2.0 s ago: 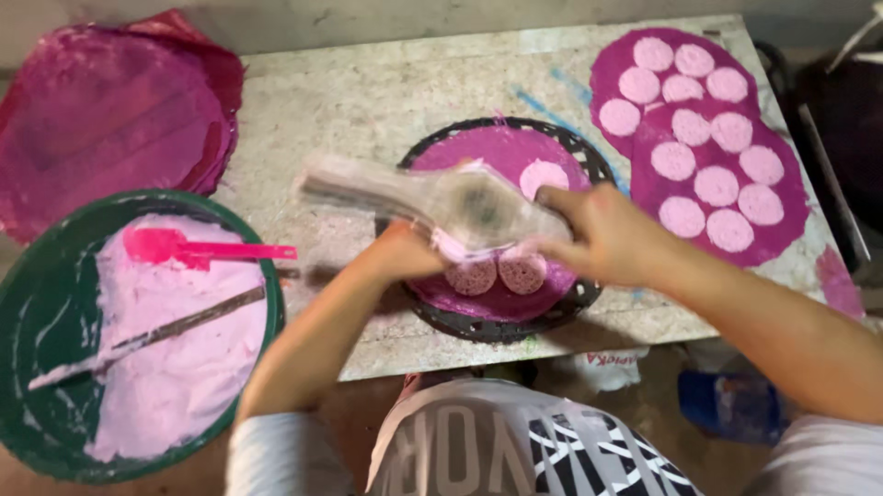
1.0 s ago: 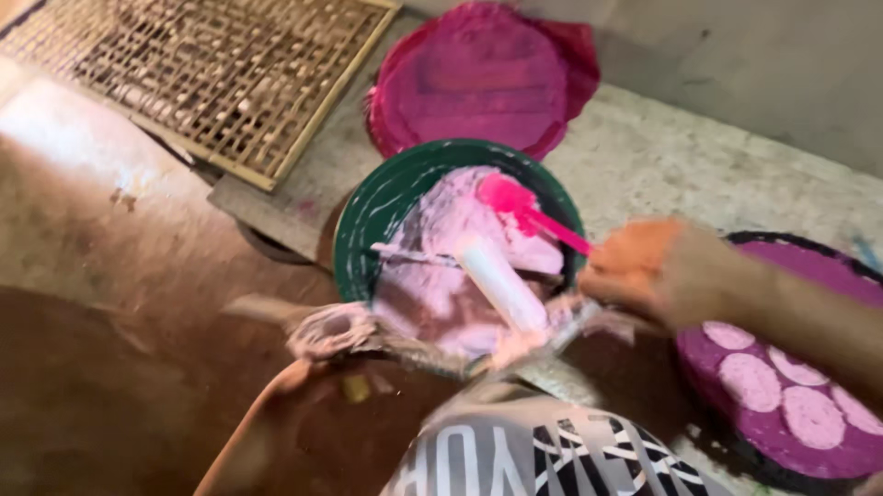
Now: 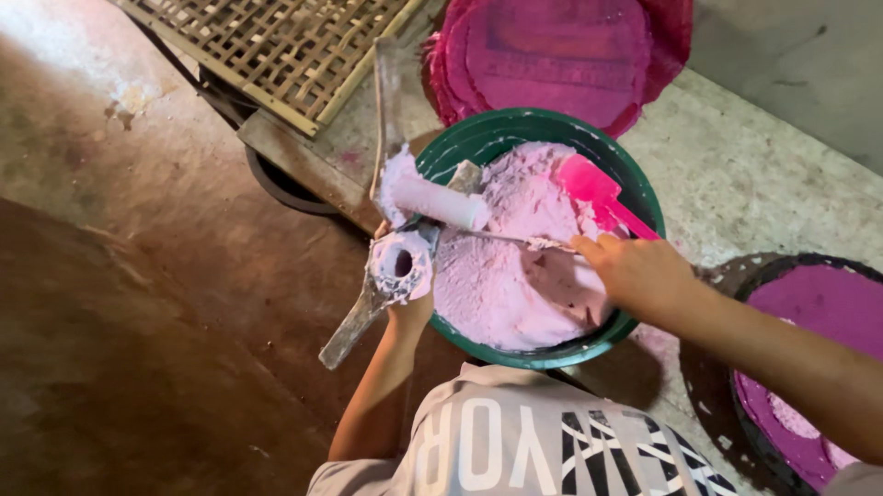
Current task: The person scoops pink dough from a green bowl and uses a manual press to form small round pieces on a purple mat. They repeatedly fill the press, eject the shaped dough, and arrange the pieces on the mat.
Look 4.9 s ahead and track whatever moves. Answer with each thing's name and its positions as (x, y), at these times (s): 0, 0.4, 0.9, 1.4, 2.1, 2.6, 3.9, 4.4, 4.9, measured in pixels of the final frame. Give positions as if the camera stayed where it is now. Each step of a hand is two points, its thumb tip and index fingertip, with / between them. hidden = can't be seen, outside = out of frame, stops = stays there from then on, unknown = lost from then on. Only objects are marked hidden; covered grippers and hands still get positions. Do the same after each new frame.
wooden dough press with brass nozzle: (402, 241) (409, 225) (445, 215) (494, 263) (438, 205) (453, 185) (474, 238) (462, 235) (421, 178)
long wooden dough stick: (552, 245) (574, 272) (607, 313) (619, 298) (595, 252) (569, 235) (617, 280) (589, 273) (510, 281)
left hand: (434, 250)/(420, 230) (439, 225)/(419, 197) (451, 217)/(431, 173) (509, 287)/(515, 270) (460, 224)/(453, 173) (467, 209)/(455, 163) (475, 257)/(485, 197) (463, 258)/(460, 186) (438, 197)/(396, 142)
right hand: (594, 286)/(576, 244) (545, 321)/(522, 282) (650, 339)/(622, 314) (575, 325)/(578, 299) (641, 304)/(616, 245) (584, 272)/(568, 230) (577, 294)/(575, 274) (549, 295)/(546, 271) (543, 305)/(515, 254)

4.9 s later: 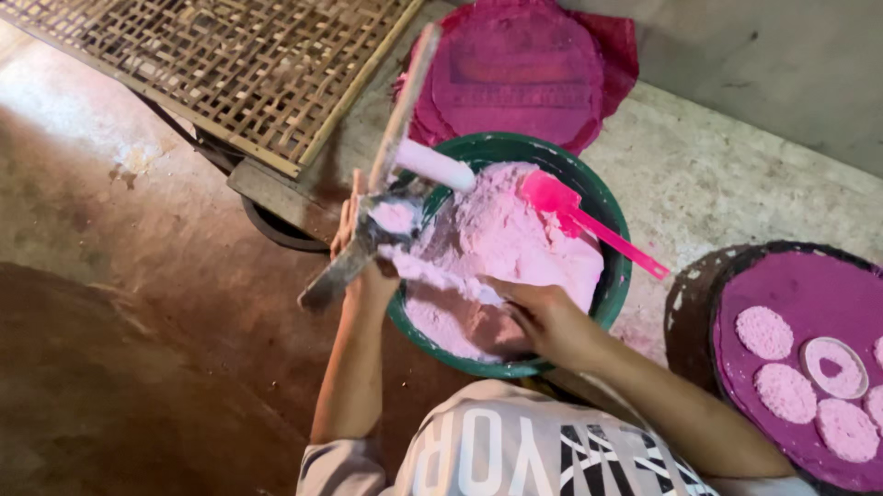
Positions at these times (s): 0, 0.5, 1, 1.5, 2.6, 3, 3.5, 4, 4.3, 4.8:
wooden dough press with brass nozzle: (390, 204) (359, 173) (849, 372) outside outside outside outside outside outside outside
long wooden dough stick: (486, 292) (482, 291) (510, 275) stops
white ring mold: (835, 368) (835, 368) (835, 368) (835, 368) (835, 368) (835, 368) (835, 368) (877, 379) (873, 372) (796, 301)
left hand: (408, 219)/(365, 174) (388, 188)/(326, 158) (734, 417)/(768, 374) outside outside outside (824, 384)/(859, 343) (860, 400)/outside (873, 405)/outside (725, 289)/(725, 275)
right hand: (514, 309)/(481, 264) (515, 314)/(486, 272) outside outside outside outside outside outside outside outside

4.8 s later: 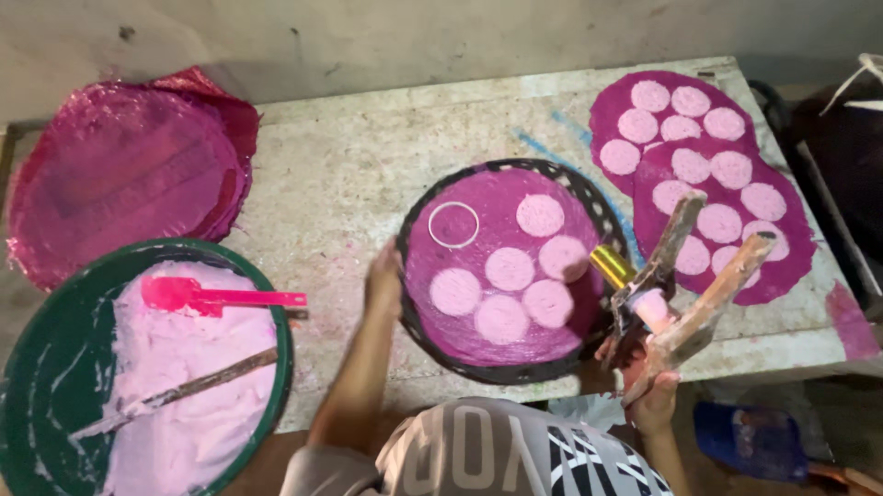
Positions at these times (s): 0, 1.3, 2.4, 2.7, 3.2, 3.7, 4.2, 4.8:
wooden dough press with brass nozzle: (657, 311) (603, 305) (460, 248) (475, 243) (458, 239) (471, 234) (519, 247) (675, 330)
white ring mold: (454, 225) (473, 277) (440, 264) (440, 264) (440, 264) (440, 264) (460, 269) (501, 319)
left hand: (398, 251)/(397, 237) (473, 292)/(462, 261) (365, 200)/(380, 194) (383, 206)/(401, 196) (368, 190)/(385, 187) (377, 186)/(400, 185) (457, 274)/(459, 215) (493, 344)/(507, 272)
right hand: (680, 384)/(624, 328) (619, 367)/(578, 324) (496, 254)/(514, 300) (507, 249)/(533, 289) (487, 251)/(499, 285) (500, 242)/(517, 275) (562, 300)/(528, 280) (703, 382)/(656, 329)

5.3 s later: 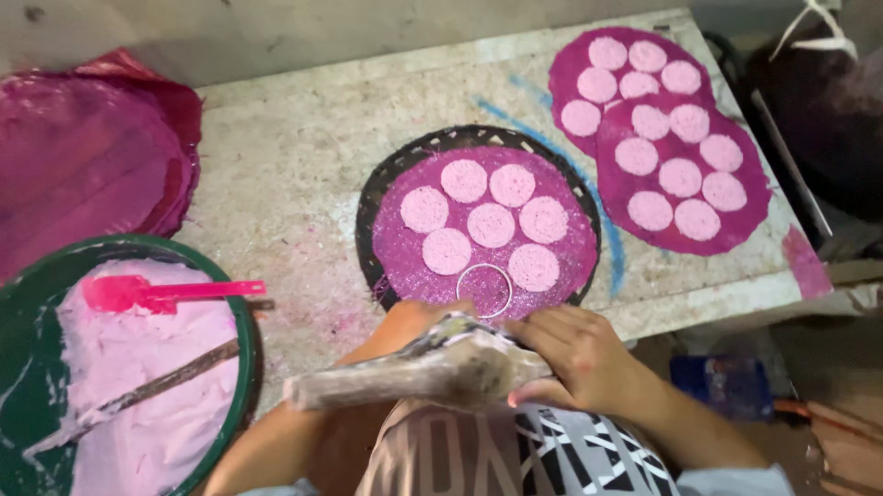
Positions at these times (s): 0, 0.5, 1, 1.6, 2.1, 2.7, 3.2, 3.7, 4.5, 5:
wooden dough press with brass nozzle: (462, 361) (366, 492) outside outside outside outside outside outside outside outside
long wooden dough stick: (145, 393) (145, 393) (145, 393) (114, 388) (106, 390) (95, 392) (125, 396) (97, 400) (46, 394) outside
left hand: (467, 355)/(471, 334) outside/(356, 466) outside outside outside outside outside outside outside outside
right hand: (526, 406)/(527, 332) outside/(434, 457) (28, 407)/outside (74, 420)/(43, 414) (66, 470)/(31, 456) outside outside outside outside outside

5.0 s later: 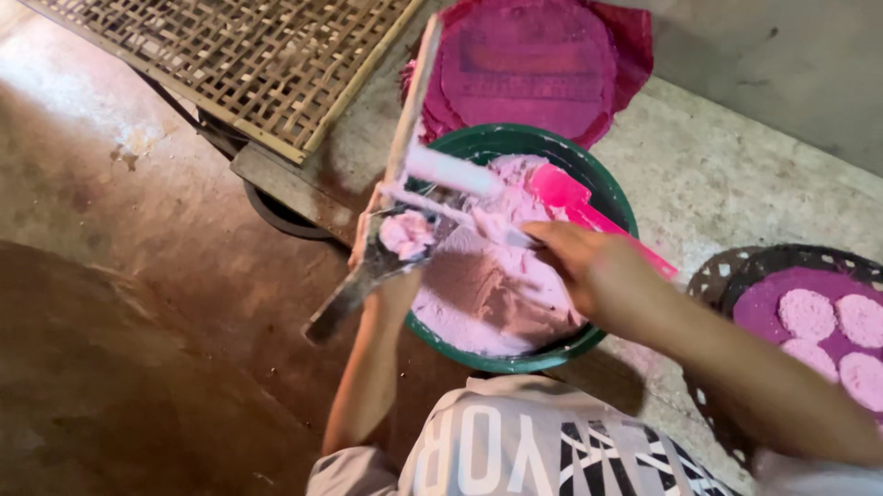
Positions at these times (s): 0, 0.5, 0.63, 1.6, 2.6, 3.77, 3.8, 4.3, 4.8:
wooden dough press with brass nozzle: (403, 218) (415, 193) (408, 193) (415, 194) outside outside outside outside outside
long wooden dough stick: (513, 237) (492, 242) (485, 264) (472, 211) (501, 274) stops
left hand: (422, 219)/(407, 202) (430, 213)/(409, 189) (426, 211)/(367, 168) (443, 238)/(433, 215) outside/(866, 480) outside outside (863, 326)/outside (858, 336)/outside
right hand: (545, 263)/(522, 226) (520, 264)/(503, 232) (513, 284)/(494, 253) (501, 236)/(487, 201) outside outside outside outside outside

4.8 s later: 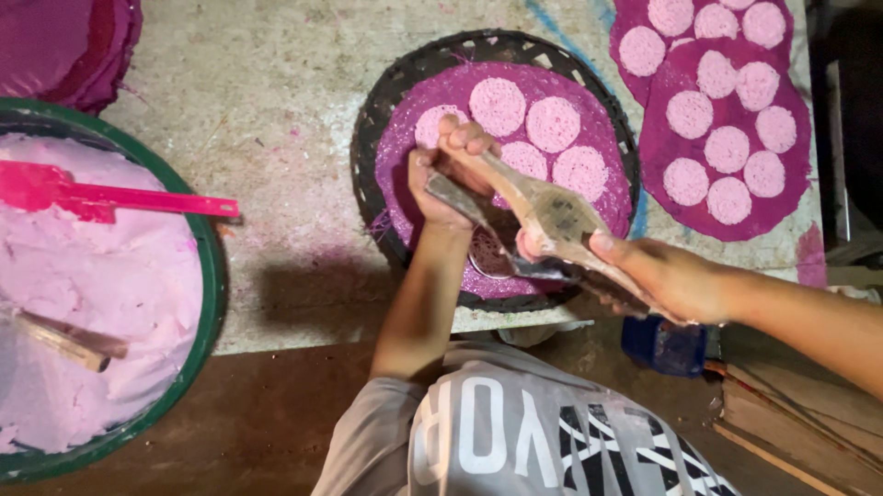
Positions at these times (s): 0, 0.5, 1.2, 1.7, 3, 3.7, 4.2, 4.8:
wooden dough press with brass nozzle: (549, 229) (519, 219) (539, 205) (666, 282) (232, 116) (255, 95) stops
white ring mold: (494, 252) (494, 252) (494, 252) (509, 240) (345, 288) (350, 269) stops
round purple mesh mat: (504, 178) (504, 178) (504, 178) (504, 178) (504, 178) (504, 178) (505, 161) (525, 166)
left hand: (427, 151)/(444, 133) (386, 126)/(410, 117) (420, 110)/(455, 100) (501, 282)/(519, 184) (422, 274)/(426, 255) (451, 239)/(469, 232) (406, 157)/(388, 131) (445, 122)/(453, 109)
right hand: (596, 235)/(596, 296) (560, 238)/(564, 286) (582, 224)/(587, 266) (707, 356)/(612, 267) (275, 133)/(294, 31) (641, 281)/(656, 264) (620, 165)/(636, 155) (654, 140)/(658, 137)

